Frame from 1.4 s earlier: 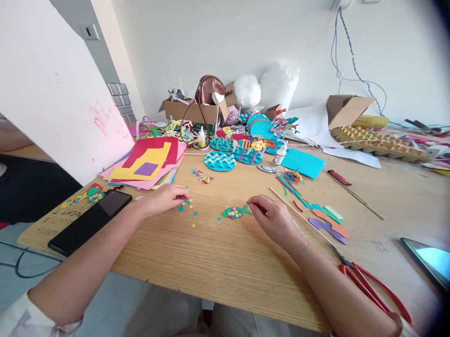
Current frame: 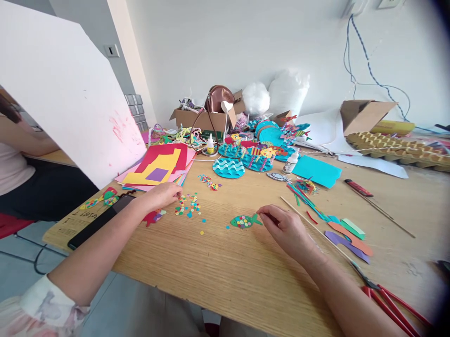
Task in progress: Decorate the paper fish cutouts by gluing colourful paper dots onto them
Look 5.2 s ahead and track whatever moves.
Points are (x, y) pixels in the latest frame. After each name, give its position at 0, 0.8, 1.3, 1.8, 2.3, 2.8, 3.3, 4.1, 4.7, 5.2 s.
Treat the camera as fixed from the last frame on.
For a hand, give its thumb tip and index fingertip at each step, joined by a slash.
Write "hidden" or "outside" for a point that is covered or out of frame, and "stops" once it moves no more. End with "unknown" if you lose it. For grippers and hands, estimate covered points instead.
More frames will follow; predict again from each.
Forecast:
left hand: (176, 197)/(179, 199) (174, 209)/(176, 212) (176, 205)/(177, 208) (176, 203)/(177, 207) (175, 202)/(178, 206) (181, 203)/(182, 206) (195, 202)/(197, 205) stops

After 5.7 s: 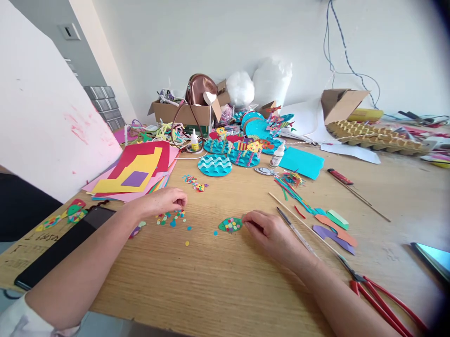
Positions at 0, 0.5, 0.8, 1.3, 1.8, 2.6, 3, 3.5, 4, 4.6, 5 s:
small red paper dot: hidden hidden hidden (198, 204) (223, 219) (230, 223) stops
left hand: (179, 207)/(180, 210) (183, 206)/(180, 212) (183, 205)/(180, 211) (196, 204)/(195, 207) (219, 214)/(222, 220) (225, 225)/(230, 231) (228, 224)/(227, 225) (231, 224)/(226, 228) stops
right hand: (248, 222)/(241, 228) (246, 224)/(241, 230) (245, 225)/(239, 231) (242, 223)/(238, 230) (227, 218)/(228, 230) (232, 223)/(235, 235) (228, 226)/(230, 231) (230, 226)/(230, 229) (230, 226)/(231, 230) (232, 227)/(233, 230) (236, 223)/(232, 226)

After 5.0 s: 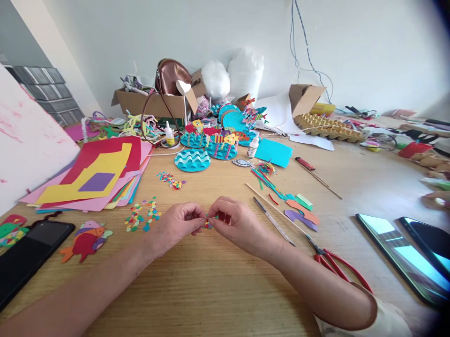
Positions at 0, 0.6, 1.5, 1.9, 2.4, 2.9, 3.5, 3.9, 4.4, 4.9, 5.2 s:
small red paper dot: (207, 220) (222, 208) (217, 215) (217, 215) (216, 214) (216, 216) hidden hidden hidden hidden hidden
left hand: (210, 220)/(205, 225) (196, 224)/(201, 229) (196, 229)/(202, 230) (195, 230)/(201, 230) (196, 229)/(202, 230) (195, 229)/(202, 230) (162, 204)/(166, 204) (137, 194)/(142, 202) (157, 211)/(160, 215) (157, 211)/(156, 214) (165, 209)/(161, 211)
right hand: (213, 219)/(210, 223) (225, 208)/(223, 211) (219, 216)/(217, 217) (219, 215)/(218, 217) (219, 212)/(216, 215) (218, 214)/(216, 218) (229, 217)/(242, 227) (222, 235)/(223, 244) (229, 229)/(229, 237) (232, 223)/(233, 230) (231, 222)/(230, 227)

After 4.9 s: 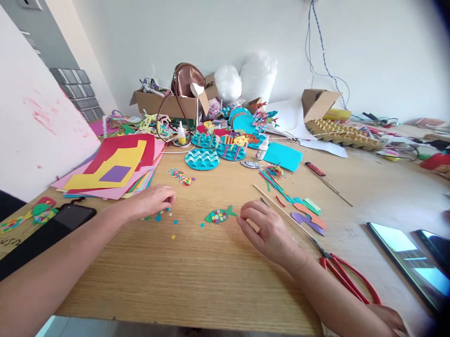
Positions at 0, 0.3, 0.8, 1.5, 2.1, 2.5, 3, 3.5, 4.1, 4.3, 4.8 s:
small paper dot: hidden (176, 200) (210, 208) (212, 208) (215, 209) (226, 205) (224, 209) stops
left hand: (168, 203)/(168, 206) (176, 201)/(173, 203) (212, 209)/(206, 208) (212, 210)/(212, 207) (217, 212)/(214, 216) (204, 220)/(208, 226) stops
right hand: (241, 218)/(241, 225) (239, 217)/(238, 222) (215, 210)/(212, 213) (220, 213)/(216, 217) (221, 210)/(218, 214) (231, 206)/(228, 208) (227, 209)/(226, 213) (228, 209)/(226, 213) (228, 209)/(226, 212) (229, 207)/(227, 210) (226, 210)/(223, 213)

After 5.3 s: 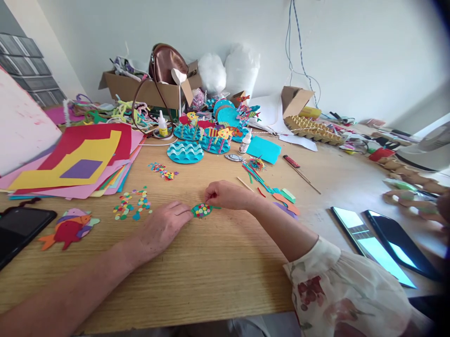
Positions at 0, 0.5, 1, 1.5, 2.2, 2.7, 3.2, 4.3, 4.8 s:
left hand: (185, 217)/(192, 221) (186, 215)/(193, 218) (175, 205)/(188, 205) (176, 205)/(189, 207) (178, 203)/(188, 204) (169, 202)/(179, 203) (141, 197)/(147, 199) (113, 207)/(120, 207) (115, 198)/(120, 199)
right hand: (210, 204)/(207, 207) (215, 197)/(211, 199) (222, 199)/(215, 200) (222, 202)/(218, 204) (222, 201)/(217, 201) (223, 198)/(216, 201) (227, 191)/(222, 193) (229, 186)/(227, 189) (230, 186)/(226, 189)

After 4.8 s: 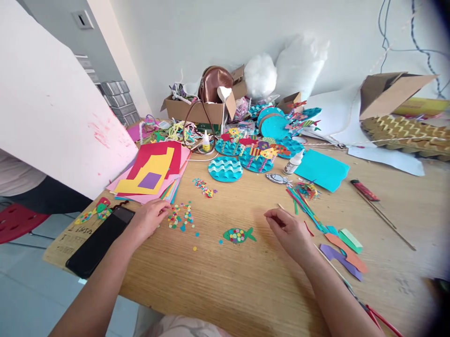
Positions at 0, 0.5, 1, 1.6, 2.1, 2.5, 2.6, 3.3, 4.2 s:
left hand: (170, 210)/(172, 211) (178, 204)/(181, 204) (172, 204)/(176, 207) (180, 204)/(182, 206) stops

